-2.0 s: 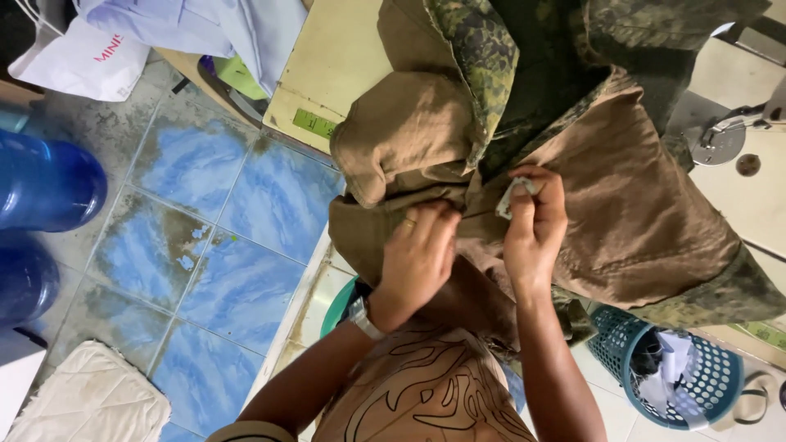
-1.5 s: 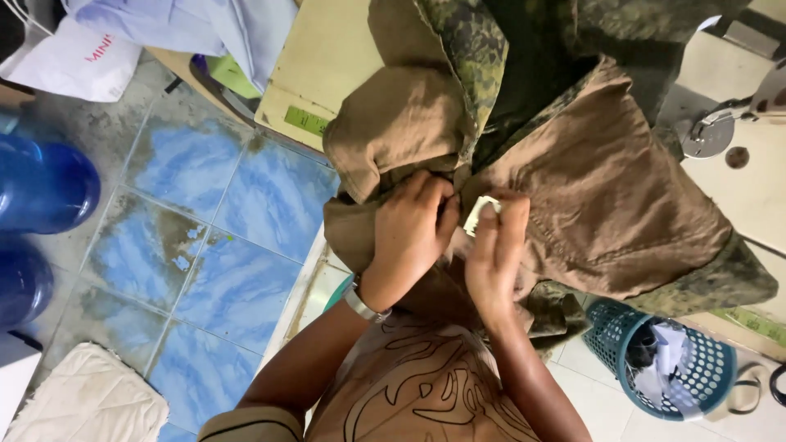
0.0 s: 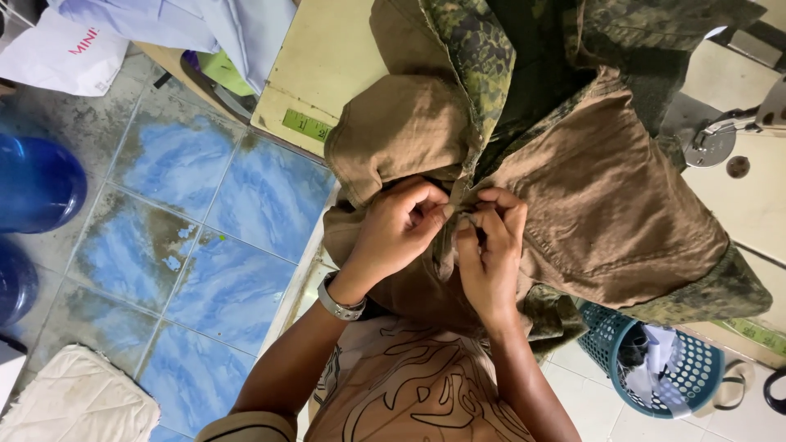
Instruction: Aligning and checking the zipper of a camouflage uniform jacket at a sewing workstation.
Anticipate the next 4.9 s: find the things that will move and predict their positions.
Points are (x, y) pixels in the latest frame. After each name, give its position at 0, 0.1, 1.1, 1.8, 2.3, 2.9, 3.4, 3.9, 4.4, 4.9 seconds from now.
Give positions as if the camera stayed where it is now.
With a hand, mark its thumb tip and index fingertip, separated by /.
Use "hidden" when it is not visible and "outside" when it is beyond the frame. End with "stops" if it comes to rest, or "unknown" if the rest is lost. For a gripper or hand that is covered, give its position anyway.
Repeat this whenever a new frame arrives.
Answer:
camouflage jacket with brown inside: (519, 163) (520, 163) (528, 178) (640, 228) (618, 204) (607, 190) (633, 202) (628, 195) (592, 173) (589, 165)
small razor blade: (464, 217) (458, 219) hidden hidden hidden (575, 232) (591, 241) (595, 246) (516, 218) (513, 212)
left hand: (451, 212)/(450, 210) (452, 211)/(451, 208) (376, 255)/(335, 234) (403, 173)/(406, 176) (479, 225)/(479, 231) (529, 267)/(557, 257) (503, 216)/(503, 218) (523, 216)/(504, 221) (500, 204)/(503, 209) (502, 195)/(500, 207)
right hand: (468, 219)/(466, 234) (460, 224)/(463, 232) (648, 269)/(638, 252) outside (681, 323)/(715, 304) (596, 223)/(580, 217) (611, 235)/(590, 228) (597, 241)/(576, 236) (521, 220)/(513, 224) (514, 213)/(516, 229)

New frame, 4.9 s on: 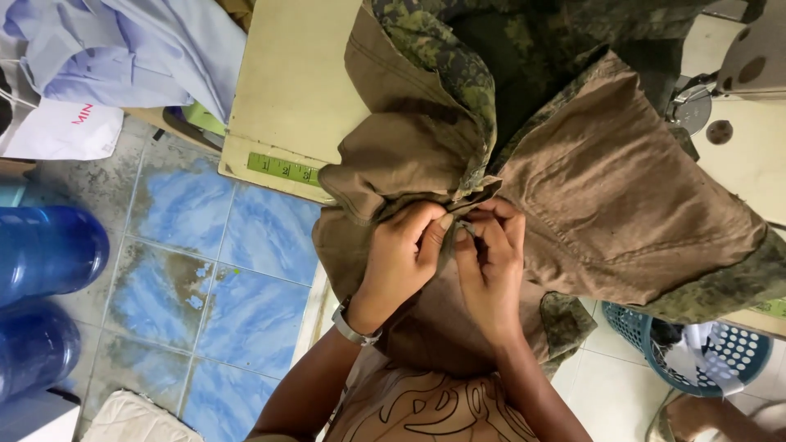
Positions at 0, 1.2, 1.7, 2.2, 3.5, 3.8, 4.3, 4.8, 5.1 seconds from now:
camouflage jacket with brown inside: (522, 172) (522, 173) (521, 175) (517, 178) (508, 172) (508, 174) (511, 178) (507, 181) (507, 182)
small razor blade: (464, 226) (459, 232) (475, 240) (456, 239) (446, 241) (438, 246) (464, 262) (439, 247) (437, 246)
left hand: (447, 212)/(449, 223) (447, 213)/(446, 225) (450, 233)/(446, 226) (439, 227)/(435, 234) (429, 227)/(430, 233) (431, 228)/(432, 234) (429, 243)/(423, 237) (423, 241)/(423, 244) (423, 243)/(424, 245)
right hand: (465, 227)/(470, 242) (459, 237)/(464, 248) (478, 239)/(473, 243) (458, 244)/(461, 258) (446, 246)/(453, 257) (440, 248)/(447, 259) (467, 251)/(455, 237) (439, 252)/(444, 261) (440, 251)/(443, 263)

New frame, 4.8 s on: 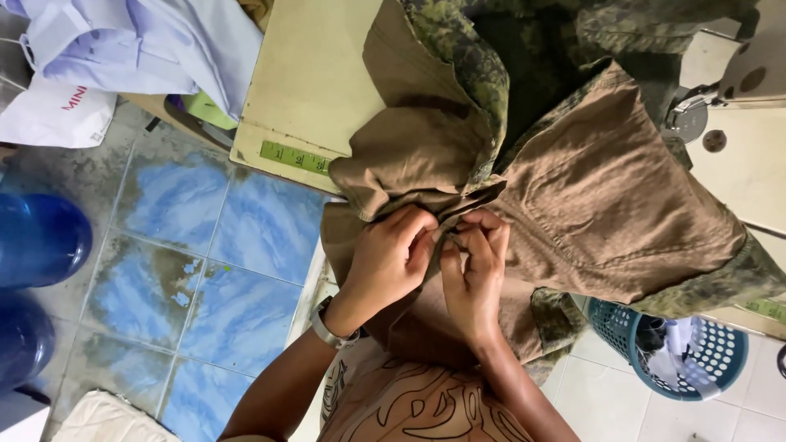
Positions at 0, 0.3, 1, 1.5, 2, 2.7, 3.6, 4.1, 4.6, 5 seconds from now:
camouflage jacket with brown inside: (526, 172) (526, 173) (526, 174) (525, 173) (524, 175) (514, 167) (555, 165) (553, 162) (548, 160) (544, 160)
small razor blade: (452, 237) (450, 236) (451, 239) (448, 239) (480, 234) hidden (550, 195) (488, 225) (474, 215) (468, 218)
left hand: (437, 231)/(438, 233) (438, 232)/(439, 235) (437, 230)/(436, 235) (434, 231)/(436, 236) (395, 230)/(377, 209) (393, 177)/(368, 158) (468, 222)/(456, 210) (462, 210)/(462, 210) (459, 208)/(463, 210) (455, 210)/(459, 212)
right hand: (452, 242)/(457, 251) (453, 241)/(457, 253) (452, 244)/(457, 255) (447, 245)/(452, 258) (486, 225)/(478, 229) (548, 198)/(547, 210) (543, 197)/(546, 196) (499, 223)/(488, 220) (477, 219)/(480, 233) (470, 220)/(474, 238)

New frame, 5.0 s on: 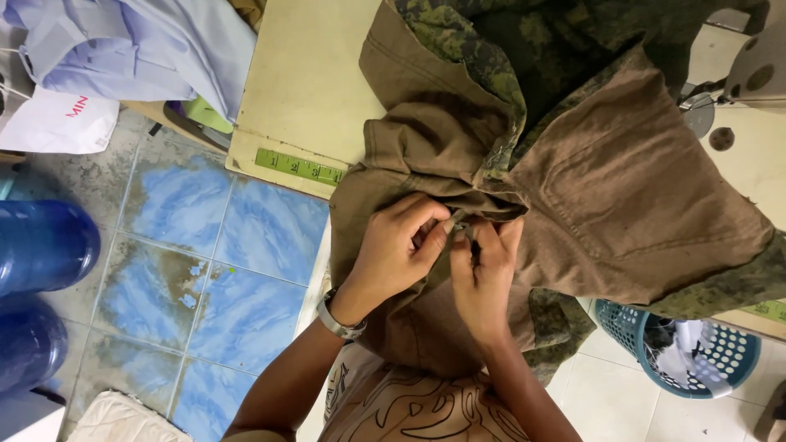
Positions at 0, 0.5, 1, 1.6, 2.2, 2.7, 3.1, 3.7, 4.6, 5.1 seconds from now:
camouflage jacket with brown inside: (538, 169) (533, 168) (533, 168) (533, 169) (532, 170) (538, 176) (539, 186) (535, 180) stops
small razor blade: (462, 228) (458, 227) (458, 229) (459, 234) (459, 235) (495, 232) (497, 244) (455, 243) (449, 243) (444, 246)
left hand: (448, 222)/(452, 223) (445, 219)/(452, 221) (445, 219)/(451, 221) (444, 218)/(447, 217) (443, 217)/(446, 219) (420, 229)/(429, 230) (443, 237)/(434, 240) (435, 237)/(436, 240) (434, 234)/(430, 241) (432, 232)/(430, 235)
right hand: (464, 231)/(468, 249) (461, 233)/(463, 245) (460, 233)/(460, 245) (460, 235)/(465, 257) (462, 239)/(464, 258) (504, 225)/(489, 233) (506, 239)/(492, 237) (459, 252)/(456, 250) (450, 248)/(453, 262) (447, 253)/(452, 264)

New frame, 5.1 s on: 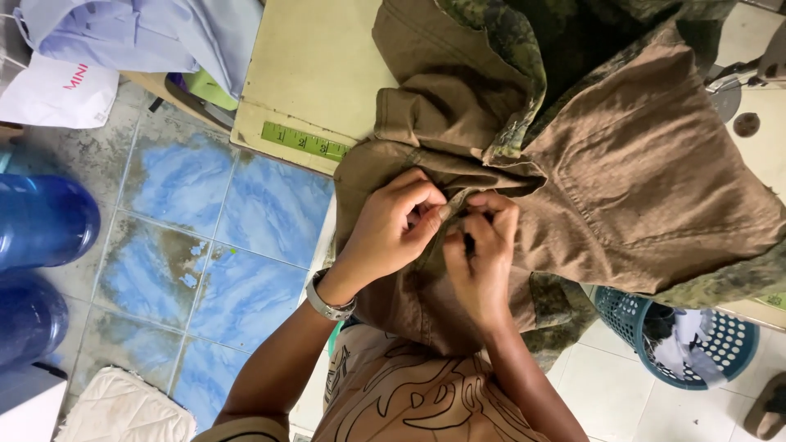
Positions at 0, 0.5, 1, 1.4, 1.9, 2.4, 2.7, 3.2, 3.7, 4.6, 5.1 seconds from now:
camouflage jacket with brown inside: (553, 152) (551, 154) (550, 155) (550, 156) (552, 154) (563, 152) (569, 157) (600, 178) (582, 159) (570, 164) (554, 163)
small razor blade: (456, 223) (462, 234) (451, 231) (452, 231) (447, 235) (542, 208) (547, 210) (574, 152) hidden hidden hidden
left hand: (445, 207)/(443, 211) (436, 217)/(431, 223) (438, 216)/(429, 223) (434, 215)/(429, 224) (435, 212)/(432, 218) (474, 190)/(467, 188) (450, 188)/(440, 191) (442, 167)/(426, 157) (387, 236)/(356, 217) (450, 182)/(454, 140) (479, 199)/(441, 191)
right hand: (458, 231)/(462, 242) (463, 236)/(459, 240) (449, 235)/(452, 241) (449, 235)/(456, 248) (446, 238)/(452, 249) (555, 197)/(538, 194) (563, 198)/(541, 205) (596, 140)/(587, 134) (651, 77)/(643, 68) (551, 206)/(543, 187) (517, 249)/(500, 238)

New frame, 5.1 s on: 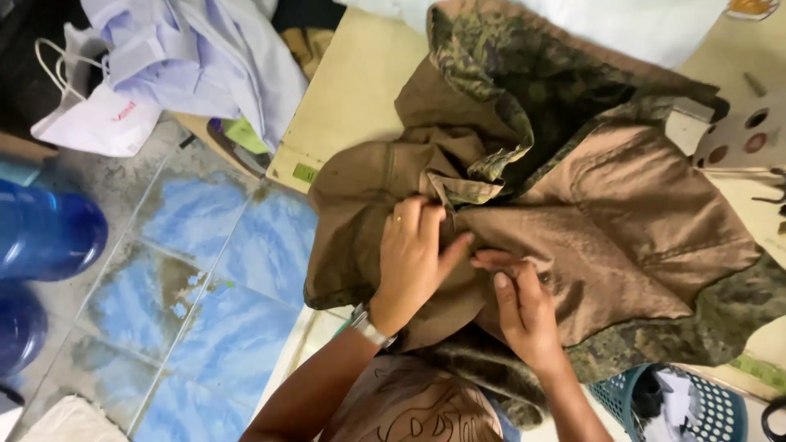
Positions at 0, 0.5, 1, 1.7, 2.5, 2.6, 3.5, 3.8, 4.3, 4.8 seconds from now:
camouflage jacket with brown inside: (531, 209) (533, 203) (528, 202) (523, 200) (517, 196) (518, 195) (524, 202) (529, 198) stops
small razor blade: hidden (478, 232) (469, 239) (476, 238) (454, 229) (457, 229) (467, 248) hidden hidden hidden
left hand: (471, 232)/(441, 224) (432, 237)/(438, 234) (442, 221)/(442, 223) (450, 226)/(443, 218) (436, 220)/(442, 222) (437, 220)/(444, 221) (439, 236)/(438, 242) (440, 246)/(441, 253) (433, 251)/(434, 256) (434, 252)/(434, 256)
right hand: (500, 277)/(487, 268) (493, 225)/(477, 224) (471, 238)/(472, 251) (489, 236)/(480, 229) (461, 228)/(465, 245) (461, 227)/(466, 246) (475, 248)/(474, 254) (471, 257)/(470, 242) (467, 271)/(475, 291) (467, 271)/(466, 280)

